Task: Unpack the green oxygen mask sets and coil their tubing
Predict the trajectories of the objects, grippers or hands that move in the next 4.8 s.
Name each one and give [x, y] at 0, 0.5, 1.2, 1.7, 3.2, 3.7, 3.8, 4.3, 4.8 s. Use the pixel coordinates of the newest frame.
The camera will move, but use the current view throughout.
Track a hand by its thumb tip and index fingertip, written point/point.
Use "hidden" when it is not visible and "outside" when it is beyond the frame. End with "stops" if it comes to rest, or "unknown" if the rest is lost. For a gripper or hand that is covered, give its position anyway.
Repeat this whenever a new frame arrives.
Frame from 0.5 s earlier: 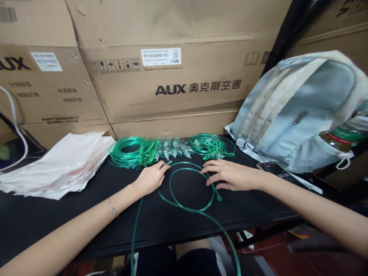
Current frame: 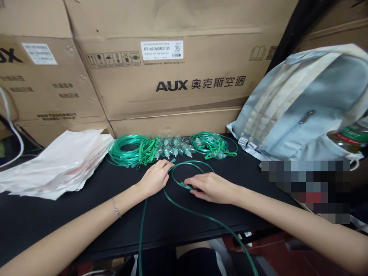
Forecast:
long green oxygen tube: [193, 212] [191, 205] [179, 221] [180, 196] [180, 196] [197, 200] [198, 199] [203, 189] [199, 193]
left hand: [166, 171]/[175, 165] [168, 163]/[174, 159] [166, 175]/[167, 172] [143, 235]/[154, 214] [161, 200]/[170, 197] [164, 177]/[167, 181] [162, 177]/[167, 175] [171, 187]/[175, 184] [171, 192]/[176, 186]
right hand: [192, 192]/[185, 186] [180, 182]/[175, 183] [196, 169]/[188, 165] [210, 172]/[204, 165] [174, 192]/[167, 186] [170, 188]/[167, 189] [171, 184]/[171, 183] [185, 170]/[180, 174] [186, 180]/[184, 180]

